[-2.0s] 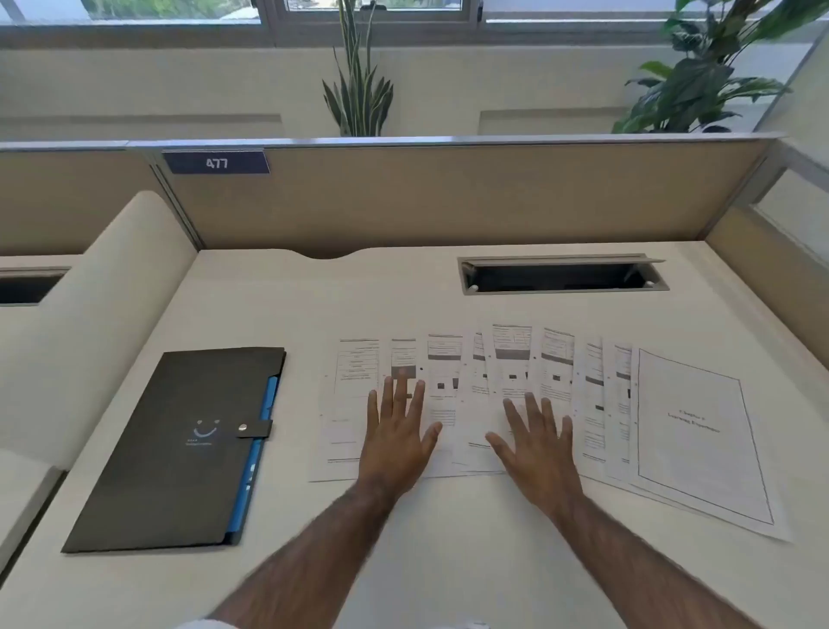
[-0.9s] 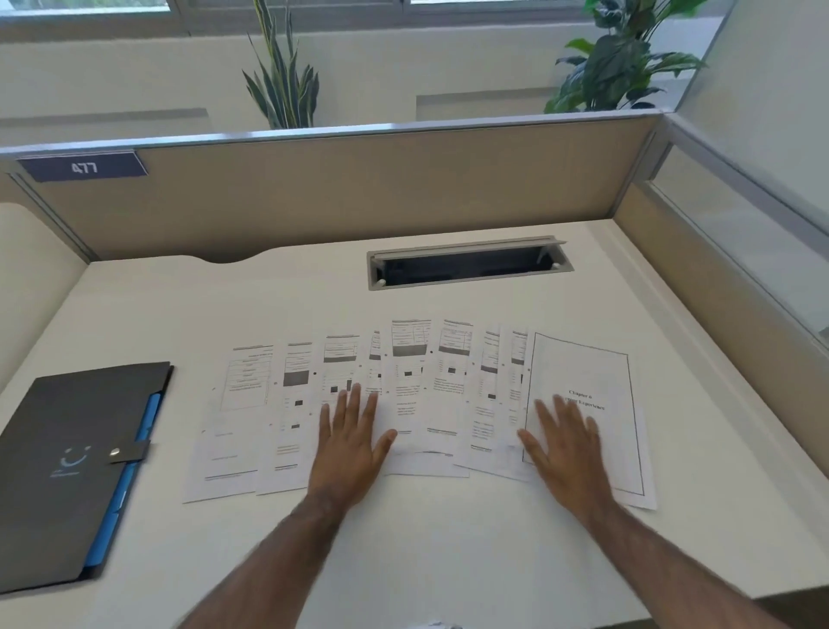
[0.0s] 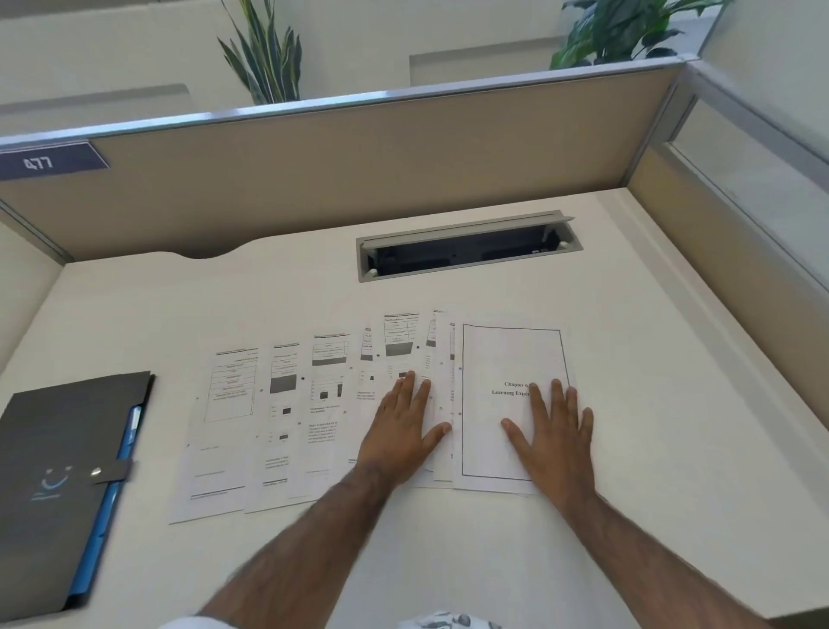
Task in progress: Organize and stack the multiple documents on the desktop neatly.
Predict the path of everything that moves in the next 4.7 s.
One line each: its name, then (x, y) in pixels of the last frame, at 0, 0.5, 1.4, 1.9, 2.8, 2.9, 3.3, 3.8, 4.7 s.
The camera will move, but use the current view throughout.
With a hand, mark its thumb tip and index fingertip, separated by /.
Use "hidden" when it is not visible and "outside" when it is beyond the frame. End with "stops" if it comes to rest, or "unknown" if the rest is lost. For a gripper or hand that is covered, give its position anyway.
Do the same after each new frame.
stack of printed white papers: (395, 415) (385, 415) (481, 373) (419, 410) (333, 417) (327, 419) (320, 419) (314, 416) (305, 364)
left hand: (445, 419)/(422, 375) (435, 391)/(425, 378) (428, 374)/(431, 377) (327, 413)/(303, 398) (249, 425)/(212, 432) (256, 432)/(212, 435) (255, 400)/(244, 414) (265, 417)/(274, 408) (259, 373)/(274, 362)
right hand: (509, 422)/(537, 392) (488, 418)/(515, 390) (526, 365)/(524, 358) (498, 395)/(506, 386) (397, 410)/(411, 395) (390, 412)/(405, 397) (383, 422)/(397, 401) (363, 419)/(386, 377) (361, 340)/(363, 325)

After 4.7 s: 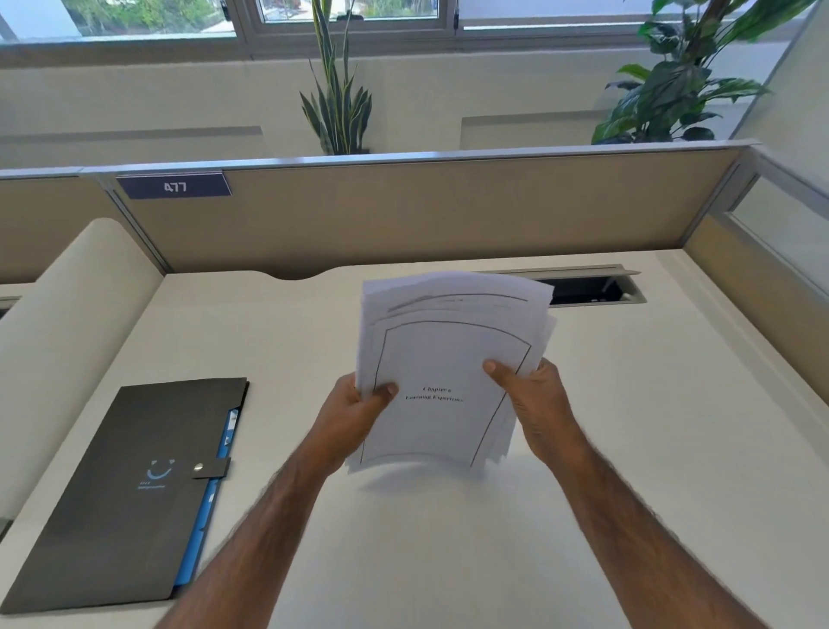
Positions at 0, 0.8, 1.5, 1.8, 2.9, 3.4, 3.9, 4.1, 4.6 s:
stack of printed white papers: (443, 379) (439, 397) (438, 383) (432, 399) (414, 376) (415, 403) (418, 426) (411, 399) (405, 386)
left hand: (397, 384)/(406, 376) (394, 365)/(397, 356) (399, 367)/(403, 362) (392, 371)/(397, 367) (346, 383)/(348, 370) (353, 413)/(356, 402) (344, 392)/(381, 384) (356, 348)/(333, 293) (360, 395)/(366, 380)
right hand: (487, 363)/(489, 349) (490, 369)/(500, 352) (498, 394)/(485, 378) (481, 401)/(471, 387) (489, 393)/(491, 377) (490, 417)/(488, 401) (474, 401)/(466, 403) (464, 393)/(451, 398) (461, 400)/(453, 379)

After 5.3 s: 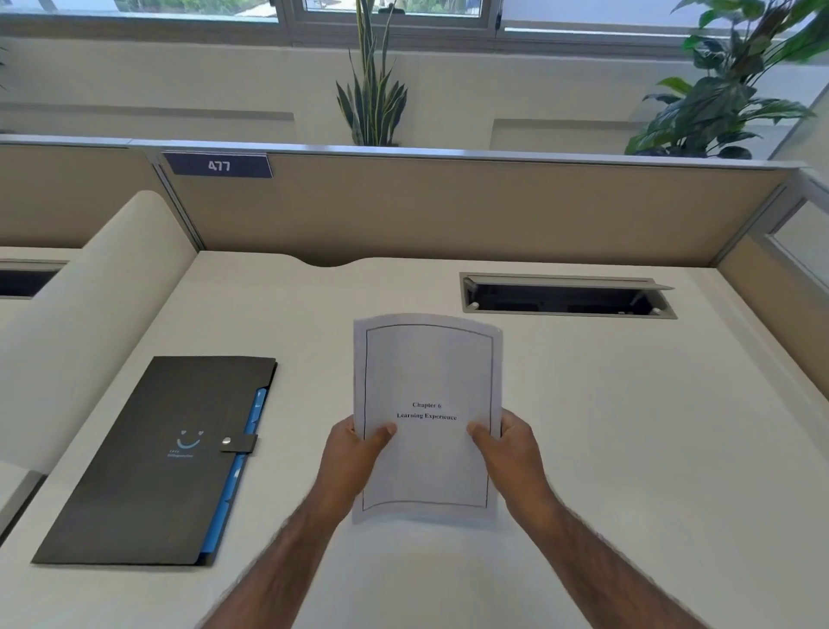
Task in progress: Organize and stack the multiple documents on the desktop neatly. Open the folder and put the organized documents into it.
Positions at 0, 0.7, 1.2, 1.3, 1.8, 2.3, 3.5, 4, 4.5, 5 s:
stack of printed white papers: (426, 415) (397, 449) stops
black expanding folder with blue dividers: (167, 453) (167, 453) (166, 449) (162, 450) (164, 449) (163, 449) (126, 409) (147, 417) (128, 423) (137, 428)
left hand: (391, 426)/(393, 419) (340, 442)/(336, 412) (195, 432)/(187, 405) (192, 432)/(183, 404) (194, 432)/(182, 405) (194, 432)/(182, 404) (167, 366)/(176, 335) (86, 389)/(131, 347) (86, 392)/(124, 336) (122, 390)/(107, 400)
right hand: (474, 426)/(467, 424) (452, 452)/(454, 454) (361, 454)/(367, 446) (323, 451)/(328, 446) (219, 449)/(253, 436) (233, 453)/(237, 449) (215, 336)/(213, 346) (265, 383)/(262, 391) (261, 382)/(240, 391) (263, 382)/(254, 392)

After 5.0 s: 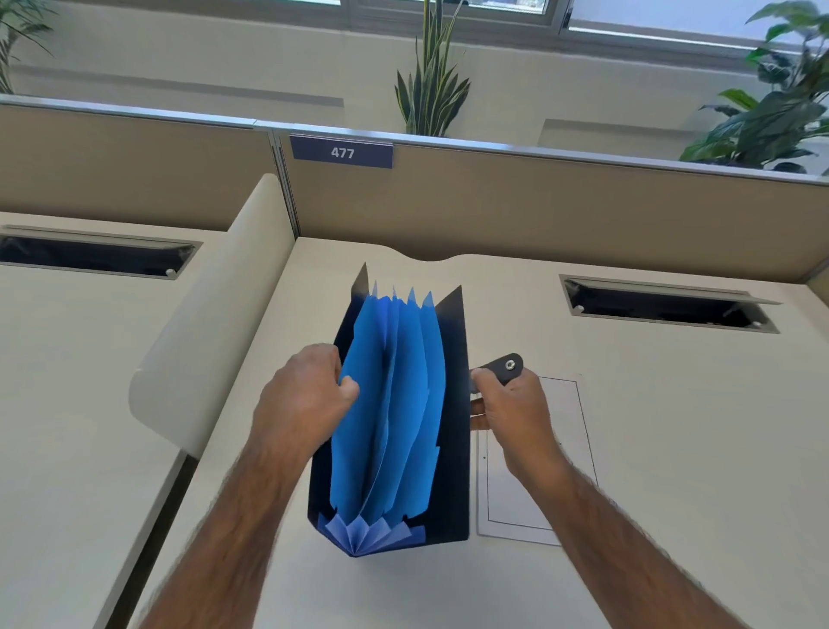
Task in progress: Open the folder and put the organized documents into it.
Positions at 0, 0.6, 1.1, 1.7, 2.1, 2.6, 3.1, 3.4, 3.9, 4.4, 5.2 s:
stack of printed white papers: (535, 454) (535, 454) (535, 454) (535, 454) (543, 450) (541, 448) (544, 439) (626, 266) (469, 352) (411, 405) (409, 400)
black expanding folder with blue dividers: (392, 419) (405, 418) (417, 419) (432, 423) (423, 423) (423, 416) (422, 414) (427, 413) (402, 421) (427, 417) (421, 416)
left hand: (341, 379)/(331, 388) (394, 374)/(377, 373) (372, 390)/(364, 397) (385, 398)/(387, 330) (380, 394)/(382, 327) (378, 390)/(377, 328) (377, 385)/(372, 330) (379, 383)/(376, 335) (376, 385)/(368, 336) (380, 387)/(371, 337) (353, 391)/(371, 389)
right hand: (478, 378)/(467, 388) (482, 363)/(468, 371) (513, 366)/(496, 379) (531, 388)/(543, 386) (546, 421)/(566, 377) (545, 423)/(566, 369) (594, 392)/(606, 409) (714, 210)/(710, 222) (511, 277)/(526, 301) (432, 331)/(433, 339) (466, 351)/(458, 328)

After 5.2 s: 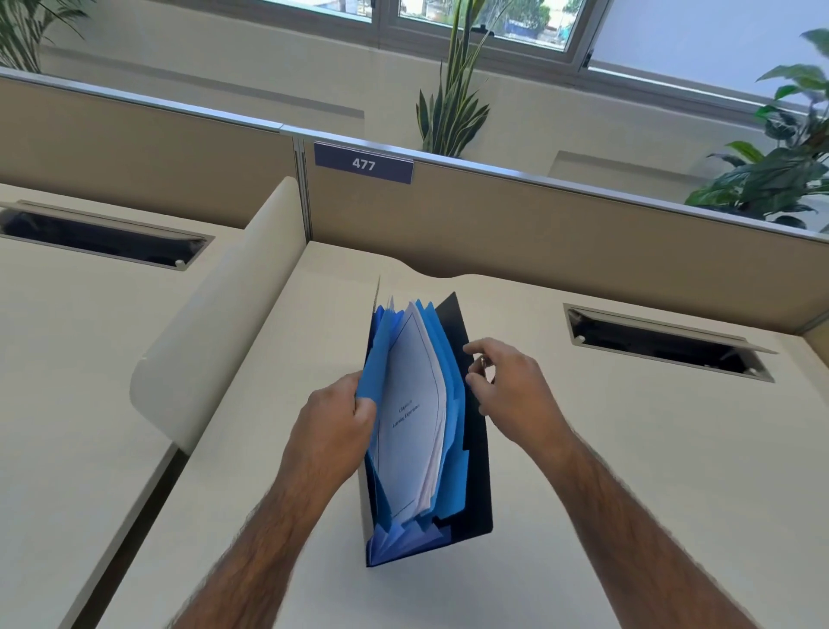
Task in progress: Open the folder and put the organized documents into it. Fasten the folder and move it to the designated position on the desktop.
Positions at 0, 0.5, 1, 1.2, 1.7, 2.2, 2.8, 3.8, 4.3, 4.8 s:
stack of printed white papers: (412, 415) (454, 459) hidden hidden hidden hidden hidden hidden hidden hidden
black expanding folder with blue dividers: (422, 432) (412, 441) (401, 461) (401, 461) (401, 461) (401, 459) (409, 462) (526, 393) (535, 335) (525, 333)
left hand: (357, 400)/(375, 400) (446, 409)/(431, 410) (413, 494)/(392, 455) (411, 493)/(391, 454) (410, 492)/(391, 453) (409, 489)/(393, 449) (363, 475)/(348, 452) (471, 409)/(468, 381) (486, 350)/(499, 334) (494, 354)/(486, 339)
right hand: (472, 371)/(466, 348) (502, 412)/(489, 406) (464, 452)/(467, 453) (469, 465)/(458, 462) (476, 494)/(467, 453) (475, 506)/(464, 456) (466, 509)/(468, 497) (587, 456)/(582, 422) (582, 380)/(575, 362) (567, 372)/(567, 364)

